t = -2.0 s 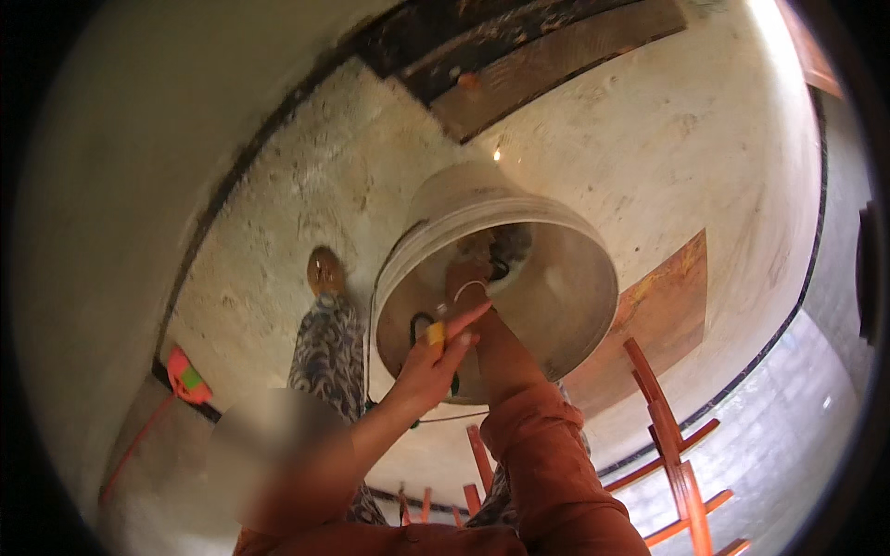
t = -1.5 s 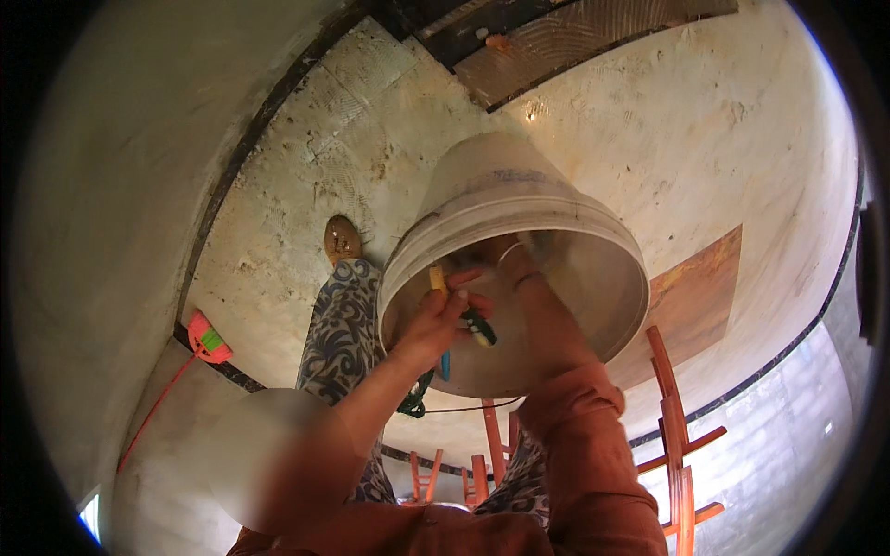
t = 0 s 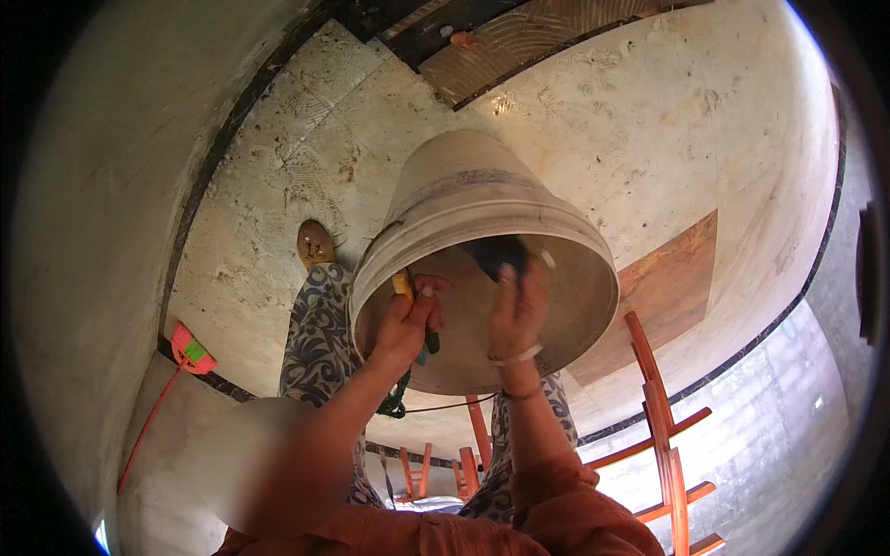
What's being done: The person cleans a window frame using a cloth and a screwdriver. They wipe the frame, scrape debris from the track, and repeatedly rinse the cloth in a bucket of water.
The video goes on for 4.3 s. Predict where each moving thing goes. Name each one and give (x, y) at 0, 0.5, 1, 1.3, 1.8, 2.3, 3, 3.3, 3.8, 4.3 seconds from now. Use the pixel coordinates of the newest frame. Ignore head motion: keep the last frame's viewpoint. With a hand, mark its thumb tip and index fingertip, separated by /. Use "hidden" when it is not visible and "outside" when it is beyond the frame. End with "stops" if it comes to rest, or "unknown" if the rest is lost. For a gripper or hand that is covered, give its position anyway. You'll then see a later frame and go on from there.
dark gray cloth: (498, 256) (470, 306) (438, 360) (416, 328) (424, 329) (434, 331) (404, 305) (413, 324) (428, 355) (470, 322)
green-handled screwdriver: (428, 331) (425, 340) (445, 275) (436, 301) (422, 344) hidden hidden hidden (419, 290) (438, 314)
yellow and blue toothbrush: (406, 299) (397, 303) (430, 287) (400, 297) hidden hidden hidden hidden (409, 290) (426, 309)
left hand: (429, 284)/(446, 292) (430, 288)/(441, 286) (457, 289)/(464, 295) (414, 293)/(413, 288) (425, 283)/(427, 279) (432, 274)/(412, 261) (434, 288)/(435, 290) (425, 276)/(428, 285) (438, 282)/(438, 279) (461, 312)/(462, 308)
right hand: (493, 265)/(500, 248) (438, 244)/(440, 228) (400, 402)/(419, 402) (433, 284)/(443, 287) (449, 233)/(462, 231) (431, 359)/(434, 355) (431, 283)/(430, 284) (479, 216)/(491, 207) (466, 245)/(470, 229) (475, 347)/(485, 325)

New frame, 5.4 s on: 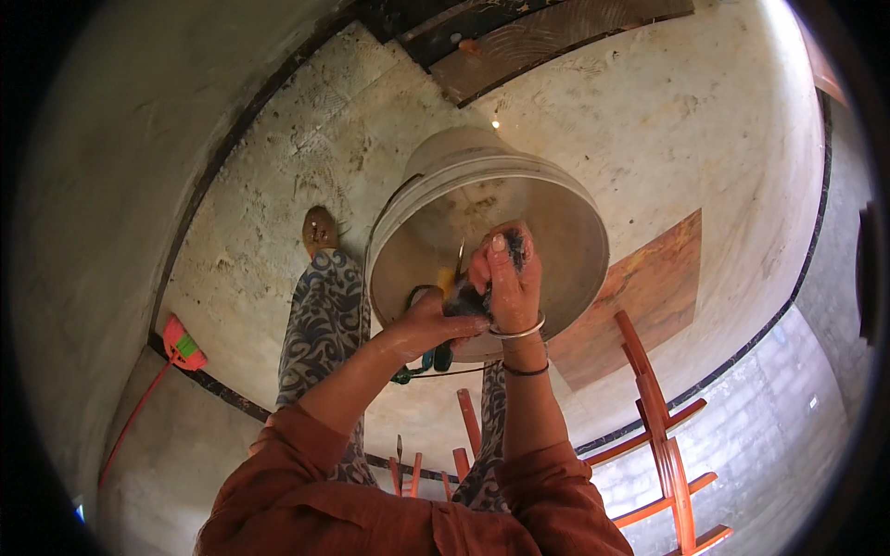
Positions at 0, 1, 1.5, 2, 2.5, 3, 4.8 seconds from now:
dark gray cloth: (487, 278) (481, 277) (539, 390) (546, 449) (574, 477) hidden hidden
green-handled screwdriver: (448, 327) (440, 382) (494, 489) outside outside hidden outside
yellow and blue toothbrush: (441, 299) (446, 313) (481, 426) (537, 453) (553, 504) hidden outside
left hand: (480, 318)/(482, 305) (454, 283)/(486, 320) (495, 399)/(549, 408) (556, 464)/(510, 447) (572, 511)/(514, 499) unknown
right hand: (497, 235)/(488, 248) (552, 220)/(483, 208) (630, 393)/(558, 355) (616, 365)/(567, 395) (683, 380)/(603, 377) unknown

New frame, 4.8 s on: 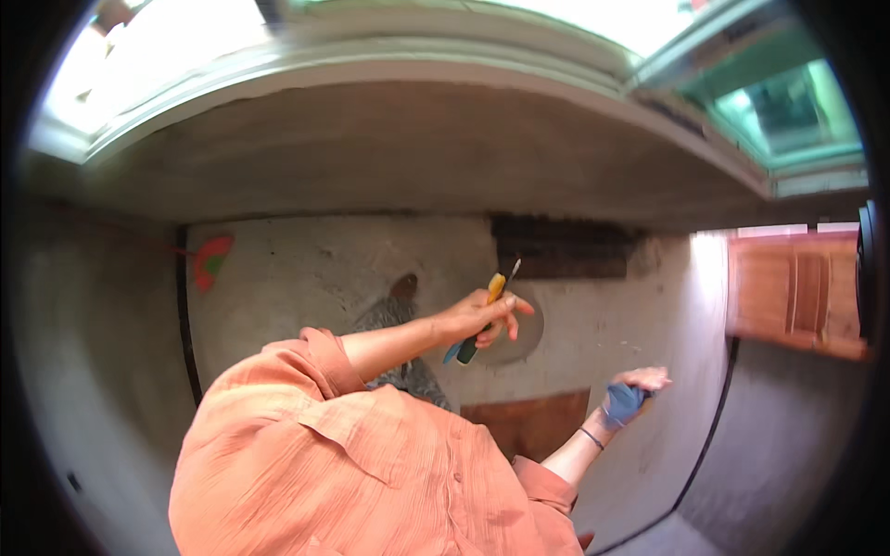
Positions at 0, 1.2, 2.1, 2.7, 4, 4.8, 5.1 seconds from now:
dark gray cloth: (623, 403) (171, 209) (244, 163) (203, 169) (100, 197) (70, 115) (115, 116)
green-handled screwdriver: (484, 322) (176, 189) (231, 215) (314, 239) (154, 146) (166, 72) (153, 20)
yellow and blue toothbrush: (480, 311) (171, 208) (198, 204) (216, 224) (132, 208) (69, 140) (166, 99)
thin beige strip: hidden (180, 89) (180, 89) (180, 89) (180, 89) (180, 89) (172, 47)
left hand: (519, 319)/(527, 323) (188, 212)/(192, 208) (211, 170)/(227, 180) (170, 196)/(198, 185) (139, 221)/(136, 215) (79, 116)/(72, 119) (181, 102)/(184, 76)
right hand: (591, 359)/(584, 365) (183, 155)/(188, 152) (247, 245)/(265, 215) (333, 254)/(335, 245) (143, 175)/(151, 174) (163, 83)/(166, 69) (152, 36)/(149, 26)

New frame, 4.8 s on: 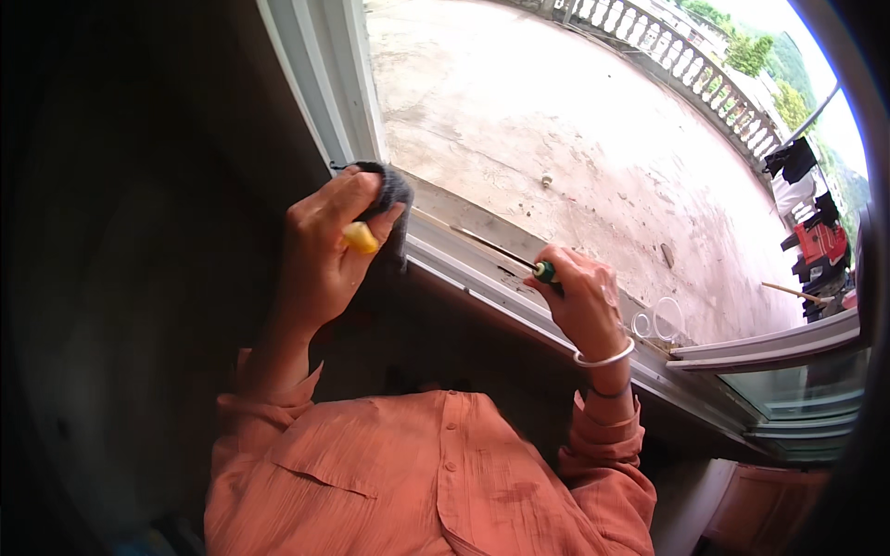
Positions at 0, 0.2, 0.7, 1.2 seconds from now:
dark gray cloth: (387, 202) (461, 277) (498, 288) (498, 288)
green-handled screwdriver: (540, 270) (675, 334) (648, 264) (581, 332)
yellow and blue toothbrush: (360, 239) (515, 294) (496, 340) (424, 297)
thin beige strip: (480, 243) (624, 318) (531, 304) (443, 270)
left hand: (398, 214)/(380, 204) (544, 328)/(558, 297) (529, 357)/(527, 343) (450, 285)/(455, 282)
right hand: (527, 278)/(543, 269) (641, 317)/(660, 319) (571, 262)/(587, 240) (582, 348)/(594, 344)

